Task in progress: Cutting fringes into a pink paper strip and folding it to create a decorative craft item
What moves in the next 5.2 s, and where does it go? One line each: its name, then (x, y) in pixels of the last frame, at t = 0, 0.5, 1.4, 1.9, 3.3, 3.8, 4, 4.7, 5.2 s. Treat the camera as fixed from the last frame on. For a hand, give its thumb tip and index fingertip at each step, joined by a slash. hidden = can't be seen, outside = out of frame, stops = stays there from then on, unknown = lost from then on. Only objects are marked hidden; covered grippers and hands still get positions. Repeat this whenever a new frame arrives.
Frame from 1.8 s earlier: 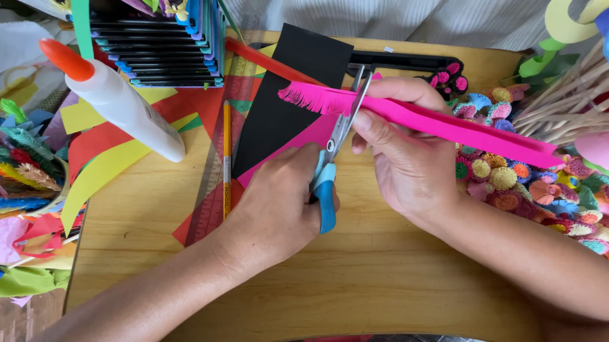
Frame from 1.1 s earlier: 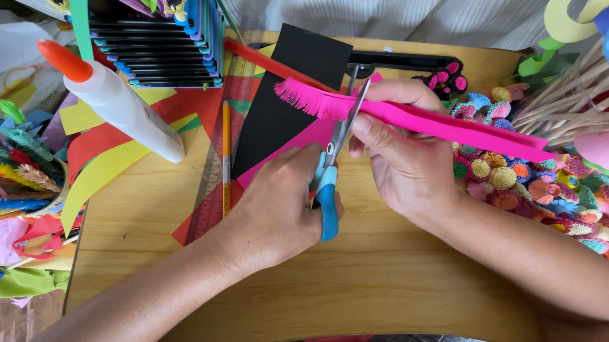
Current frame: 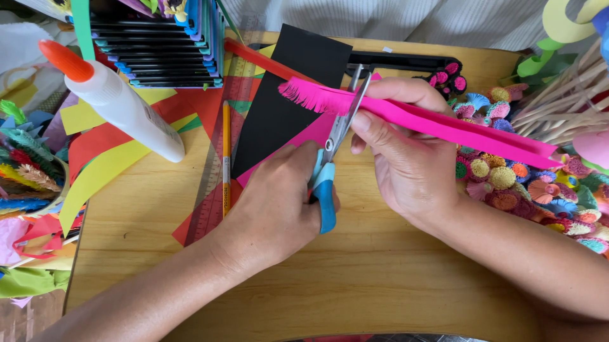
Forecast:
left hand: (323, 197)/(307, 189) (324, 198)/(307, 191) (327, 200)/(312, 191) (327, 202)/(310, 191) (327, 201)/(314, 191) (330, 203)/(319, 193) (325, 198)/(311, 190) (326, 198)/(323, 189) (329, 194)/(325, 189)

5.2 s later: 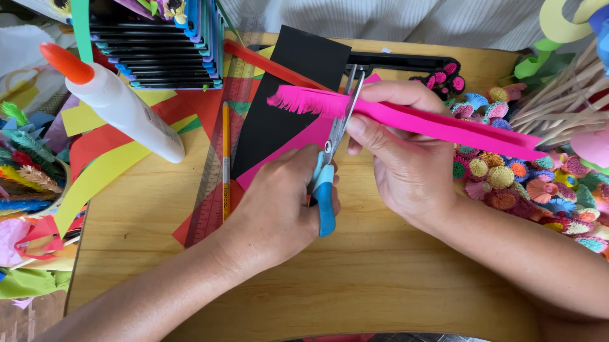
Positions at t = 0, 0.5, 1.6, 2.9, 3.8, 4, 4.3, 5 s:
left hand: (328, 194)/(324, 189) (320, 195)/(312, 191) (328, 200)/(321, 187) (325, 203)/(318, 188) (334, 204)/(319, 189) (324, 200)/(320, 191) (334, 205)/(319, 192) (331, 205)/(315, 191)

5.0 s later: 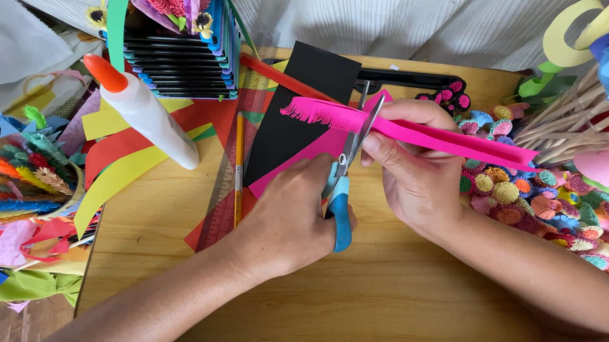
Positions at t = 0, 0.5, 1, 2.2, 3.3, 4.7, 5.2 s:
fringed pink paper strip: (405, 132) (404, 131) (407, 129) (409, 122) (401, 116) (404, 119) (406, 120)
left hand: (343, 214)/(327, 201) (342, 215)/(330, 200) (343, 214)/(327, 201) (326, 211)/(321, 187) (329, 210)/(320, 188) (320, 204)/(322, 172) (324, 209)/(320, 185)
right hand: (370, 143)/(384, 118) (368, 142)/(382, 117) (378, 132)/(391, 117) (383, 124)/(397, 114) (383, 123)/(392, 111) stops

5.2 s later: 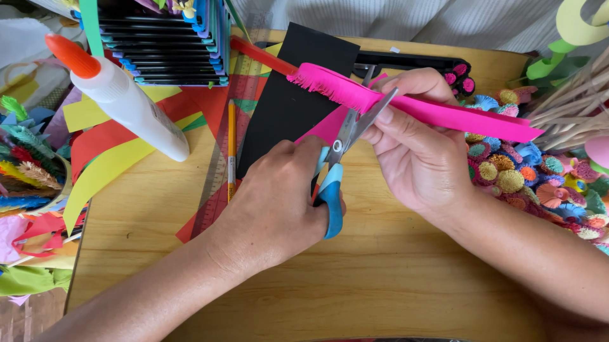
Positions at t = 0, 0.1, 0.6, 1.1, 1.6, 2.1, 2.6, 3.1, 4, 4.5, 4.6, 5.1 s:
left hand: (320, 202)/(315, 177) (324, 201)/(316, 180) (327, 200)/(315, 188) (324, 200)/(316, 190) (332, 206)/(318, 188) (328, 198)/(317, 190) (332, 203)/(320, 193) (331, 201)/(321, 191) (330, 200)/(319, 189) (323, 199)/(318, 186) (331, 201)/(317, 188) (336, 205)/(324, 189)
right hand: (378, 113)/(391, 95) (377, 115)/(391, 95) (370, 119)/(385, 100) (372, 119)/(387, 100) (373, 121)/(389, 102) (370, 120)/(388, 100) (371, 122)/(390, 102) (370, 123)/(388, 102) stops

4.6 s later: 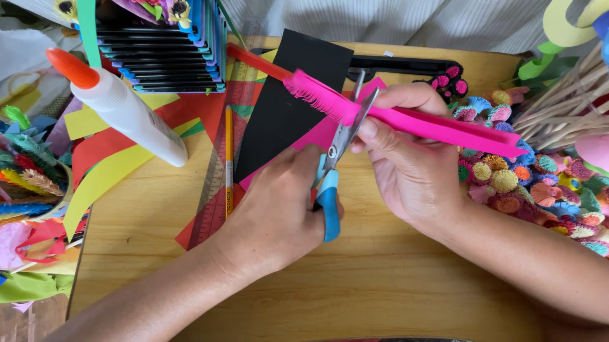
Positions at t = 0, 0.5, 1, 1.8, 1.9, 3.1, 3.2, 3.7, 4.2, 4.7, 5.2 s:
left hand: (326, 203)/(312, 191) (331, 207)/(319, 191) (329, 205)/(315, 194) (329, 205)/(315, 191) (331, 206)/(317, 195) (332, 209)/(319, 193) (332, 210)/(325, 195) (336, 208)/(328, 195) stops

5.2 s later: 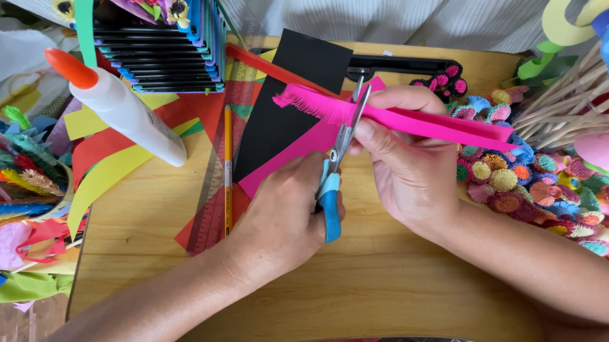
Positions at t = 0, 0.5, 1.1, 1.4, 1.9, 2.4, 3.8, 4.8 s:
left hand: (323, 205)/(328, 195) (325, 206)/(327, 193) (334, 209)/(332, 190) (332, 206)/(321, 191) (337, 209)/(335, 185) (338, 210)/(337, 189) (337, 204)/(336, 186) (330, 206)/(330, 194)
right hand: (363, 129)/(376, 106) (361, 130)/(375, 106) (356, 134)/(372, 107) (358, 132)/(372, 108) (354, 135)/(369, 110) (353, 137)/(368, 110) (358, 132)/(371, 105) (358, 128)/(370, 105)

